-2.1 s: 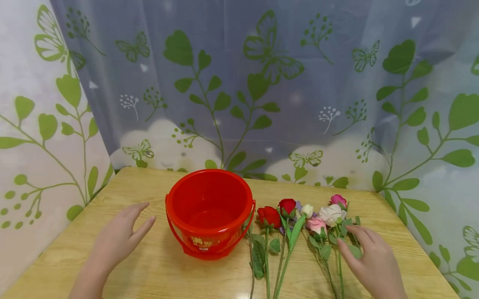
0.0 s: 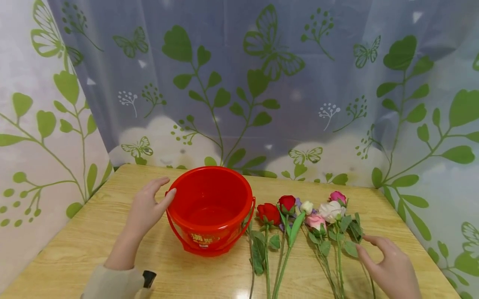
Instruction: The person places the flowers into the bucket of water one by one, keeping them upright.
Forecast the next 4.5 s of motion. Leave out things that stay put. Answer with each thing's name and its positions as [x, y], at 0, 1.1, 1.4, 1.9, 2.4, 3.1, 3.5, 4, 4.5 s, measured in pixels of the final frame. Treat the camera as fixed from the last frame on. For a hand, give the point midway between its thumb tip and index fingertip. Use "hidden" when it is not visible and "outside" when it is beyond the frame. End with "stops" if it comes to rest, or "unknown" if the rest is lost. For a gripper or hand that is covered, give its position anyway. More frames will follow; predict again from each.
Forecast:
right hand: [352, 237] [357, 242] [357, 243] [359, 244] [357, 248] [354, 249] [352, 249] [353, 247] [358, 243]

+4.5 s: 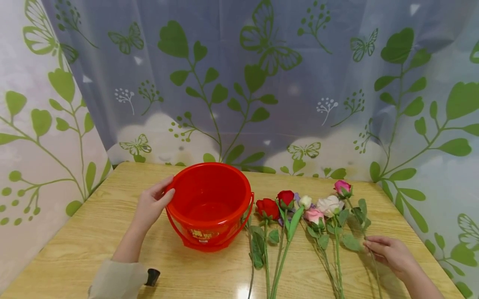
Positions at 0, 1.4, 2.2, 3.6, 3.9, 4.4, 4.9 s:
deep pink rose: [360, 220] [358, 198] [341, 187] [337, 137] [346, 125] [330, 123] [290, 128]
right hand: [356, 237] [353, 219] [334, 212] [319, 168] [321, 151] [303, 141] [269, 155]

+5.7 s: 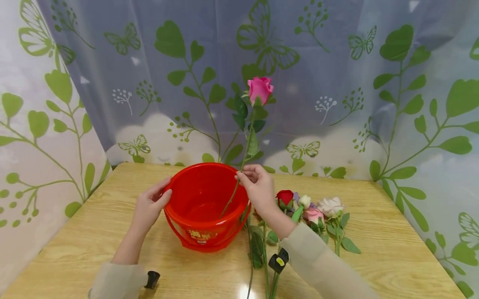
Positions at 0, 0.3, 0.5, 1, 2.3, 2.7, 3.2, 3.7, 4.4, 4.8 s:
deep pink rose: [249, 140] [242, 137] [238, 135] [235, 138] [231, 148] stops
right hand: [239, 170] [234, 168] [232, 166] [230, 164] [230, 165] [232, 170] [245, 178] [269, 190] [305, 208] [320, 216]

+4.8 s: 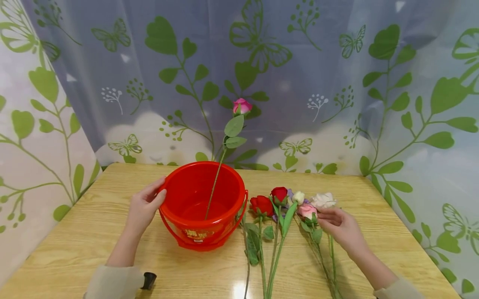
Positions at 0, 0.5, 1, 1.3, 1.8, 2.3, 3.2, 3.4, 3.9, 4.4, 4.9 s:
white rose: [331, 235] [331, 235] [331, 235] [331, 235] [331, 235] [331, 231] [333, 229] [335, 226] [341, 214] [347, 204] [342, 197]
right hand: [314, 212] [327, 220] [328, 233] [329, 237] [328, 241] [326, 241] [328, 238] [330, 235] [334, 223] [338, 211] [332, 204]

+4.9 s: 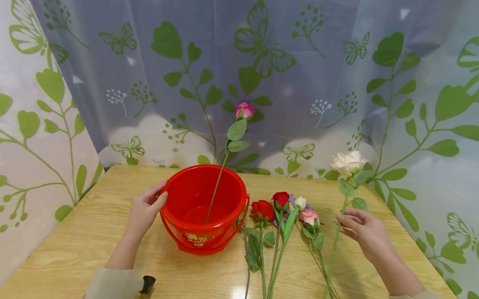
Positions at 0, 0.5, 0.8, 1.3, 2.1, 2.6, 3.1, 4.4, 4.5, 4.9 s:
white rose: [345, 203] [330, 192] [322, 185] [310, 174] [298, 162] [289, 156] [279, 152] [245, 169] stops
right hand: [334, 210] [319, 200] [312, 192] [301, 180] [292, 165] [283, 158] [272, 157] [238, 180] stops

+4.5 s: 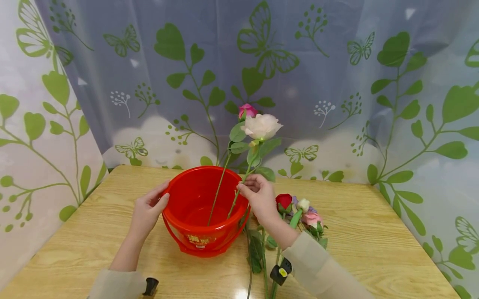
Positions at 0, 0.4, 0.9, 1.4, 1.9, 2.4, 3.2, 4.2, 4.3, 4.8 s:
white rose: [248, 170] [246, 171] [241, 173] stops
right hand: [240, 181] [239, 180] [238, 178] [239, 178] [239, 180] [244, 189] [270, 206] [299, 225] [301, 226] [312, 233]

